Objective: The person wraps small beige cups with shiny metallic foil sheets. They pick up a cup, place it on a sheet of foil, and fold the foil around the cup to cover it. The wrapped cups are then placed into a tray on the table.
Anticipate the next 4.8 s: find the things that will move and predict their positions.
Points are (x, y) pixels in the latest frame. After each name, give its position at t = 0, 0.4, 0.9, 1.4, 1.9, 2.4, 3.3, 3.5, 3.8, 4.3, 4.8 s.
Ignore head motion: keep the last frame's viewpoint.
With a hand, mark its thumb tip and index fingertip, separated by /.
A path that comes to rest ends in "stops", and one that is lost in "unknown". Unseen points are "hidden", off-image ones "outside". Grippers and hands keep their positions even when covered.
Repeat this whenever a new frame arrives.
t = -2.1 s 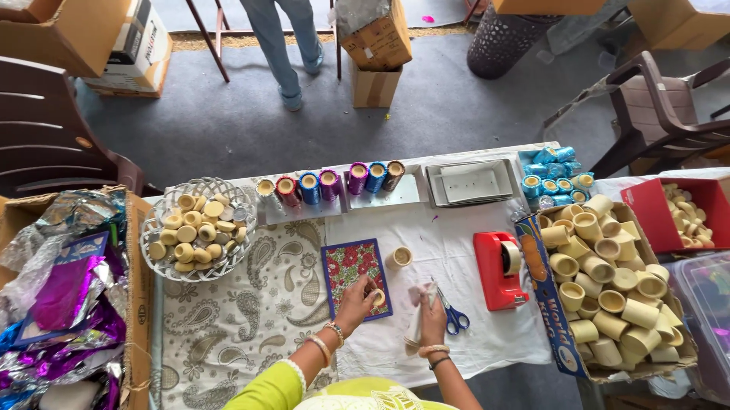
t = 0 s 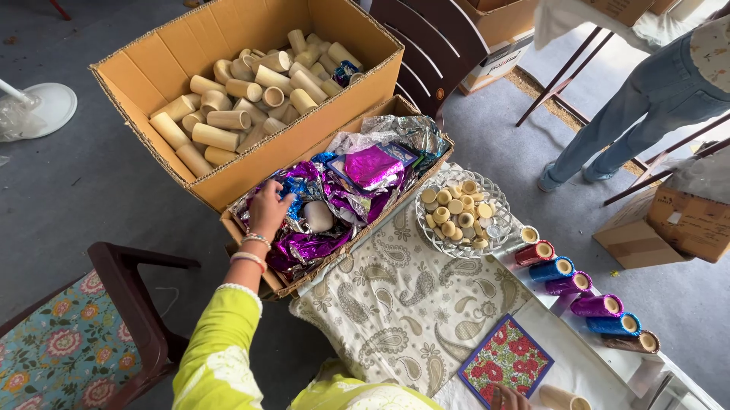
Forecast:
crumpled blue foil piece: (293, 196) (311, 203) (356, 250) (422, 297) (309, 271) (318, 262) (301, 278) stops
left hand: (289, 194)/(280, 190) (314, 218)/(310, 212) (349, 251)/(348, 243) (413, 295)/(414, 284) (293, 282)/(298, 272) (315, 272)/(311, 270) (289, 292)/(291, 293) (291, 286)/(294, 288) (300, 292)/(300, 291) (315, 302)/(302, 298) (313, 306)/(300, 284)
right hand: (497, 383)/(498, 380) (479, 370)/(477, 368) (432, 314)/(429, 301) (428, 306)/(433, 293) (452, 330)/(451, 321) (447, 334)/(445, 325) (447, 334)/(446, 327) (436, 307)/(435, 300) (412, 228)/(411, 222) (378, 214)/(382, 214) (381, 195)/(378, 189)

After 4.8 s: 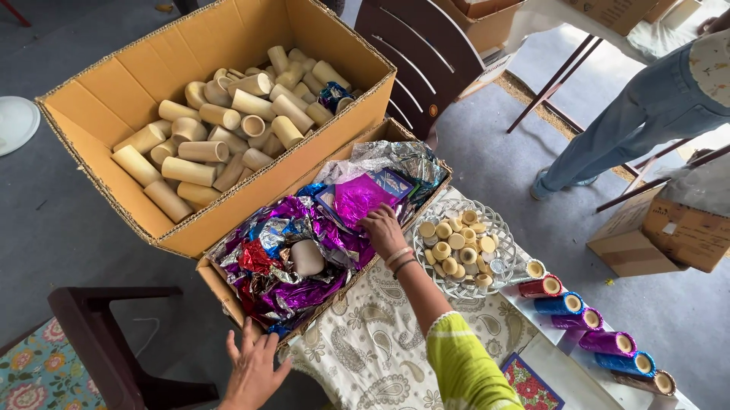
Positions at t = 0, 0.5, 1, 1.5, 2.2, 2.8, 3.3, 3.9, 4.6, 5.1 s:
purple foil sheet with silver back: (362, 198) (407, 226) (481, 363) outside outside outside outside outside outside outside
left hand: (288, 357)/(274, 331) (312, 319)/(307, 312) (454, 371)/(466, 343) (487, 397)/(485, 391) (469, 362)/(469, 348) outside/(473, 380) outside/(460, 376) (450, 391)/(450, 373) (434, 391)/(449, 382) (448, 396)/(467, 388)
right hand: (362, 228)/(359, 222) (438, 230)/(437, 225) (479, 350)/(475, 339) outside/(483, 400) outside outside outside outside outside/(493, 406) outside/(504, 399)

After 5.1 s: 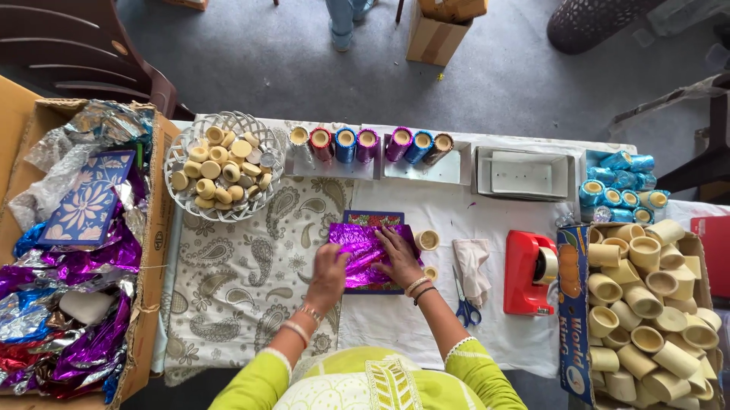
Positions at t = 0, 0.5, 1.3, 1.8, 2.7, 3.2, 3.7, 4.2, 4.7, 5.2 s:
beige cylindrical cup: (425, 240) (425, 240) (425, 240) (449, 231) (376, 246) (375, 248) (373, 250) stops
left hand: (338, 266)/(346, 248) (377, 278)/(379, 232) (364, 256)/(367, 232) (377, 270)/(374, 231) (345, 248)/(331, 219) (335, 241)/(330, 223) (341, 261)/(337, 242) (351, 288)/(348, 268) (329, 274)/(351, 261) (343, 285)/(346, 276)
right hand: (372, 269)/(377, 231) (411, 261)/(434, 247) (439, 248)/(453, 231) (442, 236)/(450, 221) (371, 260)/(388, 243) (367, 269)/(385, 250) (383, 266)/(384, 235) (385, 263)/(381, 245) (375, 292)/(378, 270) (381, 270)/(377, 253)

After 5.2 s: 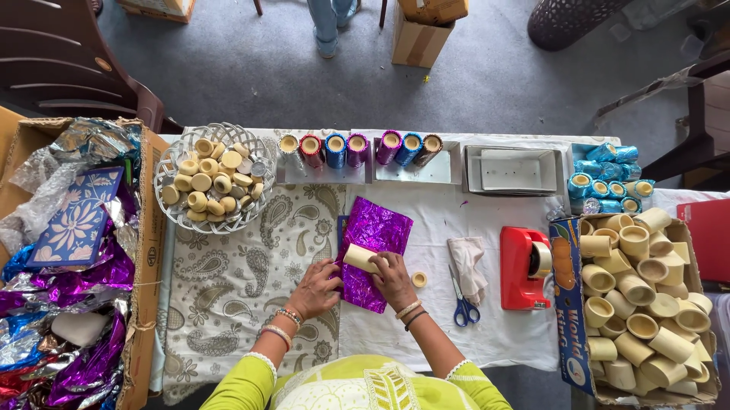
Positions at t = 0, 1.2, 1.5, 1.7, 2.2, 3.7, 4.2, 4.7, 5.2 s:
purple foil sheet with silver back: (373, 253) (369, 265) (369, 265) (369, 265) (367, 269) (366, 276) (373, 271) stops
left hand: (337, 292)/(340, 283) (349, 219)/(357, 217) (350, 221)/(353, 223) (353, 223)/(352, 223) (356, 222)/(358, 220) (353, 259)/(355, 250) (354, 255)/(353, 246) (352, 257)/(356, 244) (357, 259)/(370, 243)
right hand: (375, 275)/(371, 259) (407, 242)/(403, 234) (407, 245)/(402, 241) (406, 248)/(401, 244) (398, 245)/(397, 234) (392, 274)/(390, 260) (393, 257)/(385, 244) (391, 259)/(377, 243) (392, 258)/(386, 242)

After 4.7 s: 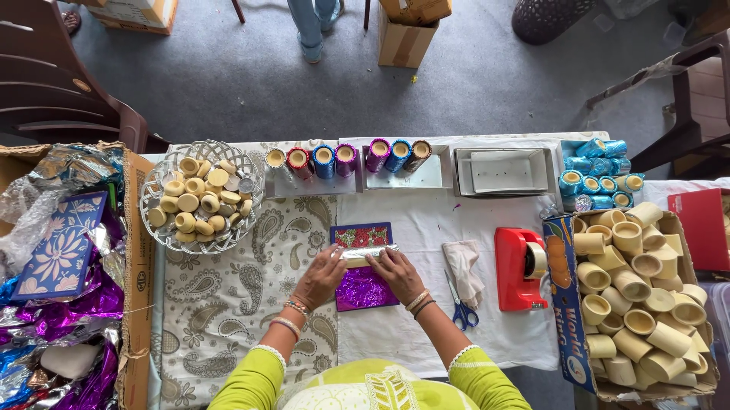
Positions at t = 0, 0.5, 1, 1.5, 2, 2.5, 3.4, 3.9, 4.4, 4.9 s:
left hand: (342, 269)/(346, 255) (349, 270)/(360, 253) (348, 265)/(360, 250) (346, 266)/(358, 249) (349, 265)/(364, 250) (350, 266)/(364, 250) (349, 266)/(362, 250) (352, 268)/(365, 253) (357, 272)/(363, 257) (357, 272)/(362, 260)
right hand: (382, 269)/(367, 253) (384, 267)/(376, 251) (381, 259)/(381, 252) (382, 265)/(385, 250) (530, 288)/(531, 283) (535, 286)/(538, 284) (535, 301)/(536, 300) (468, 307)/(468, 304) (375, 253)/(374, 254) (374, 252)/(374, 253)

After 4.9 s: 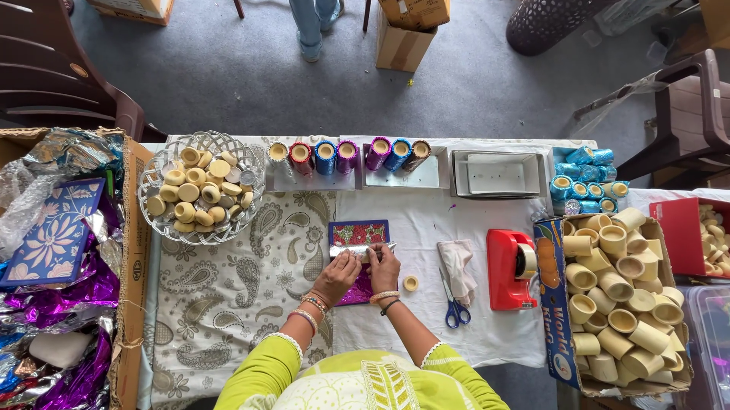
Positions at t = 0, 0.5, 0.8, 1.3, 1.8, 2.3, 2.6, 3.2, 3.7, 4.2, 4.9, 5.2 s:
purple foil sheet with silver back: (359, 277) (362, 275) (362, 275) (361, 275) (360, 275) (361, 275) (365, 275) (360, 276) (361, 278) (363, 265) (362, 257) (361, 256)
left hand: (352, 269)/(357, 257) (352, 268)/(357, 255) (351, 268)/(357, 256) (351, 267)/(356, 256) (350, 266)/(357, 257) (350, 266)/(357, 256) (348, 265)/(356, 255) (346, 264)/(355, 255) (354, 273)/(355, 257) (358, 285)/(354, 256) (344, 259)/(345, 242) (342, 255)/(339, 243)
right hand: (369, 250)/(369, 251) (370, 251)/(374, 246) (368, 257)/(371, 255) (367, 251)/(367, 249) (366, 251)/(373, 244) (368, 250)/(376, 242) (394, 250)/(401, 244) (377, 301)/(375, 281) (385, 289)/(382, 282) (381, 270)/(379, 264) (383, 247)/(389, 245) (382, 249)/(382, 239)

